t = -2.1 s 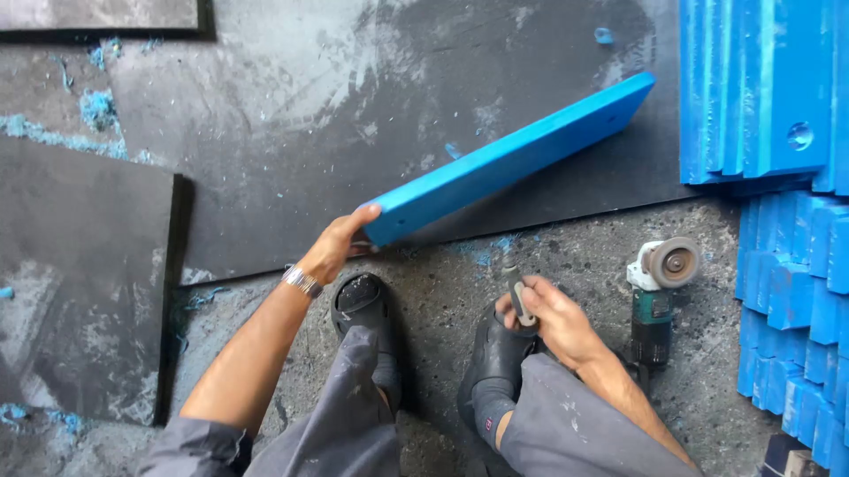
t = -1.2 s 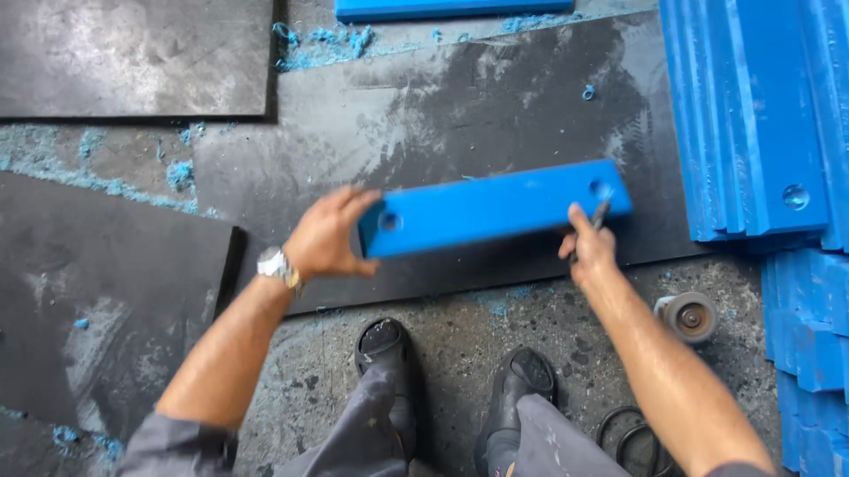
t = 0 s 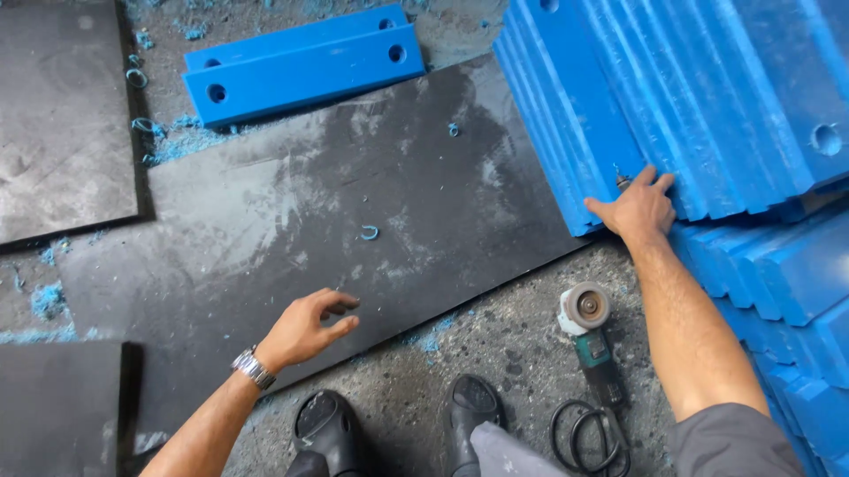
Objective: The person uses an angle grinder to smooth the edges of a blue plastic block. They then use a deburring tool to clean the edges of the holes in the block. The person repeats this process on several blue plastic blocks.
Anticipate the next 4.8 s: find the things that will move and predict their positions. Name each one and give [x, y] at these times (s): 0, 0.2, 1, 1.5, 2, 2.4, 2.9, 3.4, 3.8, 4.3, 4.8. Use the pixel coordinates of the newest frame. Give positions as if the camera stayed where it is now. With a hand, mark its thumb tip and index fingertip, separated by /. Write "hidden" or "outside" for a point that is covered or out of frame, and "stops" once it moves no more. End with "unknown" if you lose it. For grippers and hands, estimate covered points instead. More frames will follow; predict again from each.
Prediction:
blue plastic block with two holes: [588, 95] [577, 95] [348, 341] [393, 283] [385, 283] stops
small deburring tool: [626, 187] [593, 189] [506, 301] [456, 367] [462, 378] stops
green and silver angle grinder: [592, 342] [592, 342] [592, 342] [592, 342] [594, 353] [579, 346] [555, 290] [549, 282] [540, 284] [485, 296] [543, 285]
left hand: [355, 323]/[354, 304] [347, 328]/[347, 311] [328, 358]/[336, 332] [401, 295]/[391, 278] [355, 308]/[337, 294] [357, 303]/[339, 292] [351, 309]/[338, 296] stops
right hand: [585, 204]/[654, 172] [549, 211]/[614, 183] [458, 350]/[472, 322] [460, 381]/[452, 359] [591, 385]/[637, 374] [579, 379]/[608, 362] [579, 334]/[558, 295] [554, 303]/[559, 294] [544, 305]/[551, 297] [488, 323]/[503, 309] [543, 303]/[552, 299]

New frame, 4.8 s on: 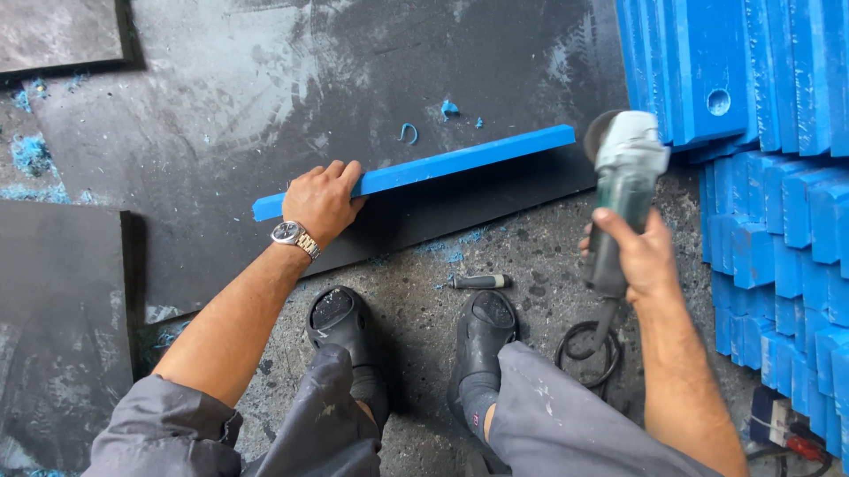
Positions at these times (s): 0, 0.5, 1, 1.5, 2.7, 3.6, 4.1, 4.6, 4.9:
blue plastic block with two holes: [417, 171] [417, 171] [416, 172] [418, 174] [484, 161] [473, 161] [475, 152] [475, 153] [469, 158]
green and silver angle grinder: [624, 196] [616, 197] [589, 207] [644, 218] [475, 232] [490, 227] [441, 235] [361, 252] [401, 241]
left hand: [363, 196]/[351, 178] [364, 197]/[352, 179] [364, 197]/[352, 178] [363, 199]/[353, 182] [350, 210]/[341, 196] [343, 212]/[337, 188] stops
right hand: [598, 214]/[605, 210] [594, 219]/[600, 210] [569, 232]/[579, 221] [626, 236]/[628, 227] [475, 265]/[489, 214] [495, 258]/[507, 203] [459, 269]/[466, 205] [395, 284]/[399, 213] [428, 274]/[436, 207]

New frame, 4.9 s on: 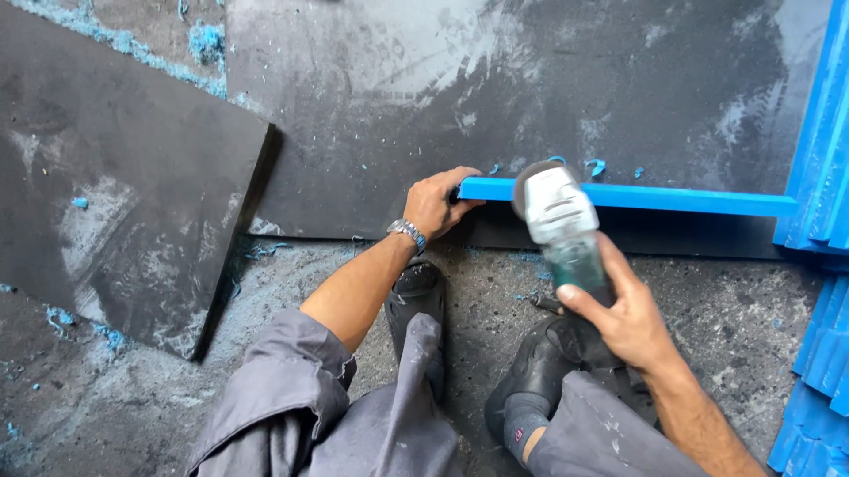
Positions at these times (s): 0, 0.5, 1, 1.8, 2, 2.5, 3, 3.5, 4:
blue plastic block with two holes: [629, 197] [619, 198] [619, 205] [621, 174] [668, 81] [846, 151] [833, 156] [841, 160] [845, 154]
green and silver angle grinder: [570, 254] [605, 274] [606, 289] outside [807, 363] outside outside outside outside
left hand: [480, 196]/[479, 171] [477, 198]/[479, 174] [486, 204]/[486, 177] [500, 162]/[488, 134] [572, 38]/[549, 10] [774, 222]/outside [764, 225]/outside [770, 230]/outside [776, 224]/outside
right hand: [562, 292]/[585, 231] [597, 310]/[616, 257] [604, 317]/[623, 269] [831, 371]/[823, 327] [766, 386]/[753, 350] [797, 429]/[834, 393] [794, 414]/outside [801, 420]/outside [763, 416]/[838, 372]

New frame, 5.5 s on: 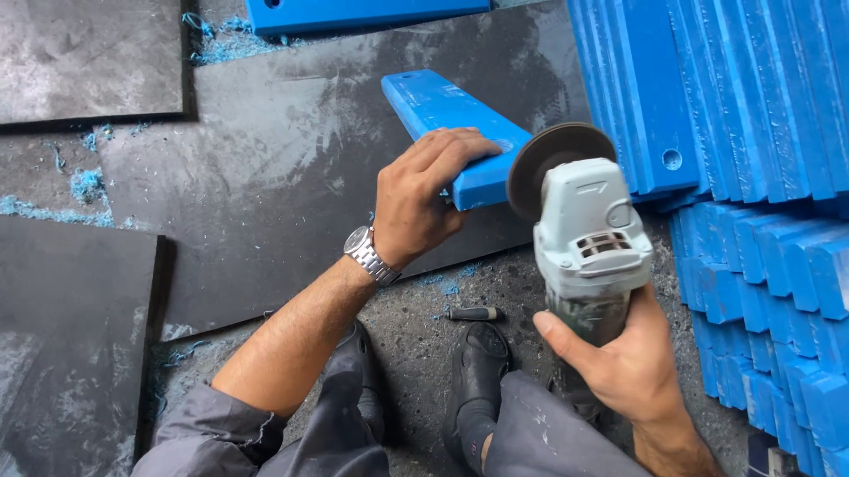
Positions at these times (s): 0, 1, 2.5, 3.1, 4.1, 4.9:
blue plastic block with two holes: [464, 130] [459, 128] [476, 140] [520, 79] [431, 230] [433, 237]
green and silver angle grinder: [590, 291] [601, 298] [604, 340] [676, 322] [597, 261] [594, 251]
left hand: [474, 182]/[491, 143] [474, 179]/[493, 141] [505, 215]/[516, 173] [458, 107]/[449, 73] [391, 249]/[390, 227] [371, 260]/[363, 242]
right hand: [542, 322]/[586, 248] [549, 326]/[575, 277] [576, 384]/[591, 330] [660, 340]/[646, 322] [574, 265]/[592, 256] [572, 254]/[591, 248]

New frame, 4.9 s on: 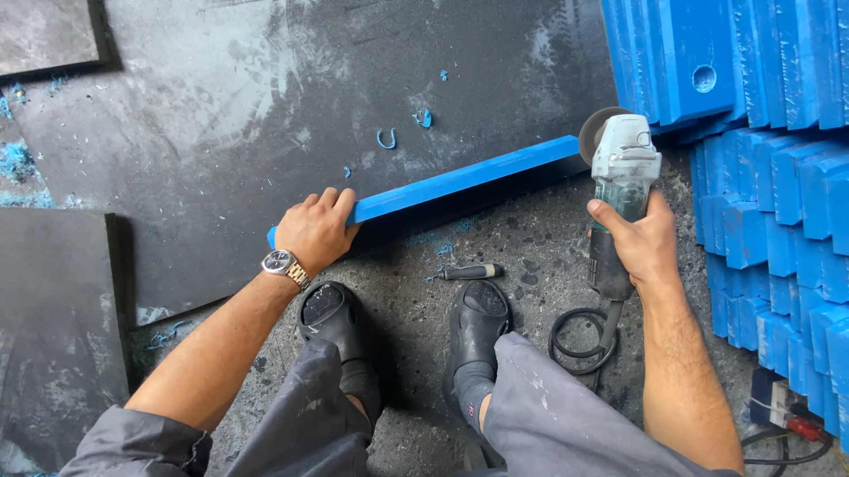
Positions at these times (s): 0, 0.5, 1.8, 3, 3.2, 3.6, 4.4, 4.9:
blue plastic block with two holes: [427, 191] [433, 190] [429, 194] [476, 173] [471, 173] [471, 169] [462, 160] [462, 162]
green and silver angle grinder: [620, 199] [630, 198] [651, 207] [514, 226] [578, 215] [433, 242] [438, 240] [390, 256]
left hand: [358, 224]/[345, 205] [358, 226]/[348, 206] [356, 226]/[347, 209] [332, 226]/[333, 210] [343, 227]/[335, 210] [346, 219]/[331, 204] [338, 216]/[323, 195] [336, 219]/[324, 195]
right hand: [593, 204]/[615, 193] [599, 201]/[631, 192] [618, 208]/[638, 191] [487, 243]/[518, 216] [552, 220]/[573, 201] [420, 269]/[447, 225] [420, 272]/[444, 220] [379, 288]/[396, 225]

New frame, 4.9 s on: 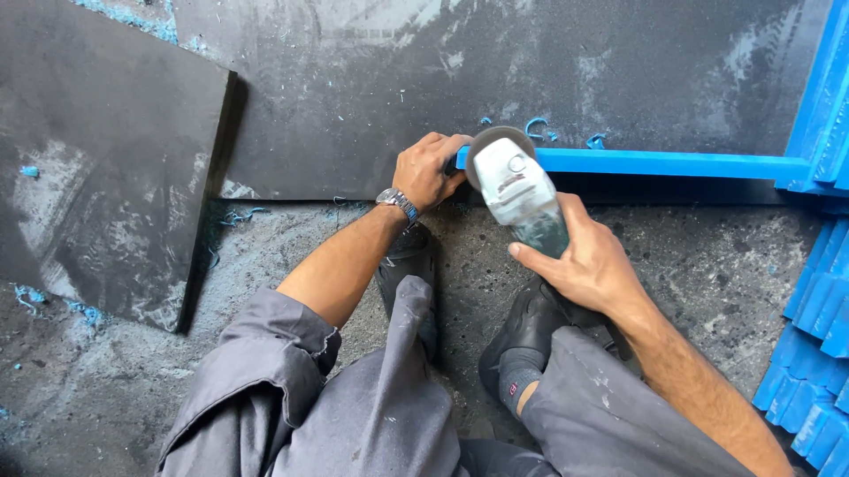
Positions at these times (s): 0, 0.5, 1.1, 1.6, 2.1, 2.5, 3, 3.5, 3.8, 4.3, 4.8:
blue plastic block with two holes: [631, 163] [632, 163] [627, 173] [639, 175] [638, 169] [712, 77] outside outside outside outside outside
green and silver angle grinder: [535, 225] [542, 229] [741, 259] [649, 249] outside outside outside outside outside outside outside
left hand: [468, 167]/[472, 140] [467, 167]/[472, 141] [470, 175]/[477, 147] [488, 176]/[495, 156] [504, 173]/[500, 148] [543, 108]/[544, 72] outside outside outside outside outside
right hand: [516, 251]/[548, 198] [527, 255]/[546, 208] [720, 258]/[727, 249] [635, 265]/[644, 239] [844, 290]/[842, 273] [845, 343]/outside outside outside outside [823, 447]/outside [799, 453]/outside

